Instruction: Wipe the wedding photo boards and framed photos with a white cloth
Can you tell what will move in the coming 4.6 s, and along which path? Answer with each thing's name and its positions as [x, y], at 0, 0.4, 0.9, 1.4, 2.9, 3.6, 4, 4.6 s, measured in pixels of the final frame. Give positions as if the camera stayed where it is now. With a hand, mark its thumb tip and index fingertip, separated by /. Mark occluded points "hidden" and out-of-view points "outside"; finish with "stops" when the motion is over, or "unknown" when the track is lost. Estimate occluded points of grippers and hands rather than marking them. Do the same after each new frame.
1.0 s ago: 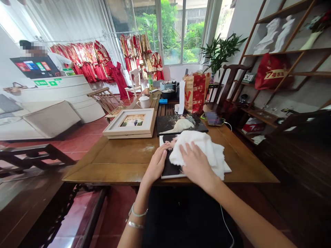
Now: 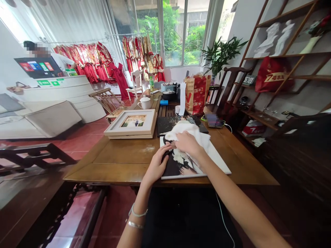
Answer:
white cloth: [189, 136] [184, 136] [210, 137] [218, 160] [209, 151] [210, 151] [215, 166] [200, 143]
right hand: [174, 143]/[176, 140] [182, 146]/[177, 139] [197, 142]/[192, 132] [221, 181]/[198, 161] [213, 166]/[195, 150] [212, 166]/[195, 149] [220, 189]/[194, 166] [198, 156]/[185, 141]

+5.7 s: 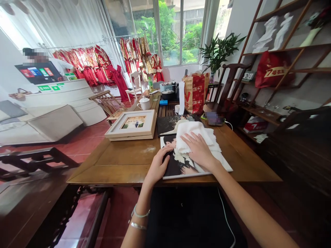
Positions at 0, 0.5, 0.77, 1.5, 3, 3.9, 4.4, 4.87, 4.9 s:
white cloth: [197, 139] [199, 162] [201, 142] [194, 162] [199, 132] [199, 164] [203, 134] [218, 159] [219, 160]
left hand: [169, 156]/[175, 150] [169, 156]/[175, 150] [168, 156]/[175, 150] [167, 151]/[170, 144] [170, 156]/[174, 149] stops
right hand: [191, 151]/[181, 138] [210, 183]/[182, 164] [203, 159]/[186, 145] [201, 185]/[174, 165] [197, 140]/[191, 135] [214, 182]/[189, 166] [200, 145]/[192, 134] [225, 175]/[203, 158] [226, 177]/[203, 159]

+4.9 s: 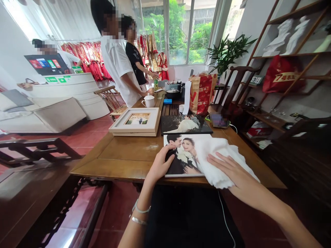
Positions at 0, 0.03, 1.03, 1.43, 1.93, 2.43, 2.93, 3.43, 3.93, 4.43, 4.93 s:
white cloth: [222, 161] [224, 161] [224, 161] [219, 143] [212, 155] [216, 151] [209, 154] [219, 160] [203, 144] [214, 161] [195, 152]
left hand: [173, 155]/[177, 148] [173, 155]/[177, 148] [174, 155]/[178, 149] [173, 155]/[178, 149] [174, 155]/[178, 149] [173, 156]/[178, 149] [174, 155]/[178, 149] [173, 155]/[178, 149] [173, 155]/[177, 147] [173, 155]/[175, 146] [169, 148]/[172, 142]
right hand: [228, 178]/[207, 158] [230, 179]/[208, 160] [229, 181]/[208, 158] [214, 157]/[202, 141] [204, 168]/[193, 147] [215, 166]/[199, 148] [202, 169]/[189, 148] [219, 181]/[199, 157] [198, 156]/[188, 140] [217, 182]/[195, 158] [189, 168]/[177, 149]

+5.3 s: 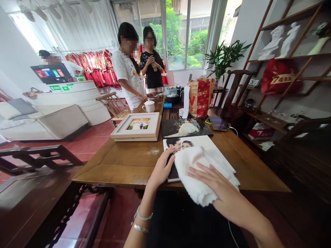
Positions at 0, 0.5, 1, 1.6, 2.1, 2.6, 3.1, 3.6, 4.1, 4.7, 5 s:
white cloth: [204, 172] [191, 138] [204, 144] [223, 161] [217, 145] [224, 162] [212, 140] [207, 175] [211, 155] [209, 175] [211, 146]
right hand: [218, 198]/[187, 173] [185, 148]/[178, 141] [202, 154]/[190, 144] [224, 180]/[204, 159] [213, 155]/[202, 142] [224, 178]/[205, 158] [208, 149]/[198, 138] [218, 204]/[189, 173] [203, 166]/[194, 150] [225, 202]/[195, 175] [206, 156]/[198, 144]

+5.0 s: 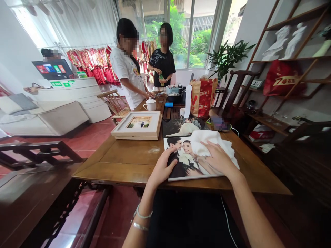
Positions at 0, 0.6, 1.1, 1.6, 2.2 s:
white cloth: [213, 146] [208, 156] [234, 168] [235, 165] [235, 165]
white wedding photo board with yellow stand: [197, 158] [196, 157] [193, 158] [179, 162] [181, 130]
left hand: [176, 160]/[178, 149] [177, 160]/[174, 150] [177, 161]/[167, 146] [168, 164]/[154, 152] [148, 150]/[139, 143]
right hand: [207, 156]/[199, 144] [211, 171]/[195, 156] [234, 191]/[217, 168] [200, 182]/[189, 164] [189, 152]/[187, 143]

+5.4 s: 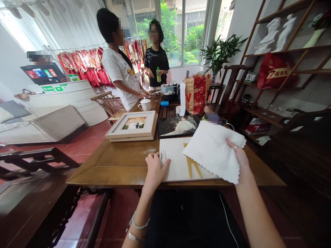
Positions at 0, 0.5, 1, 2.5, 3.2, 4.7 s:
white cloth: [216, 149] [264, 155] [226, 156] [212, 153] [214, 141] [220, 160]
left hand: [169, 159]/[162, 154] [173, 162]/[172, 150] [174, 162]/[173, 151] stops
right hand: [225, 138]/[223, 141] [273, 156]/[286, 147] [224, 170]/[211, 154] [212, 167]/[194, 150] [209, 149]/[198, 137] [223, 172]/[211, 159]

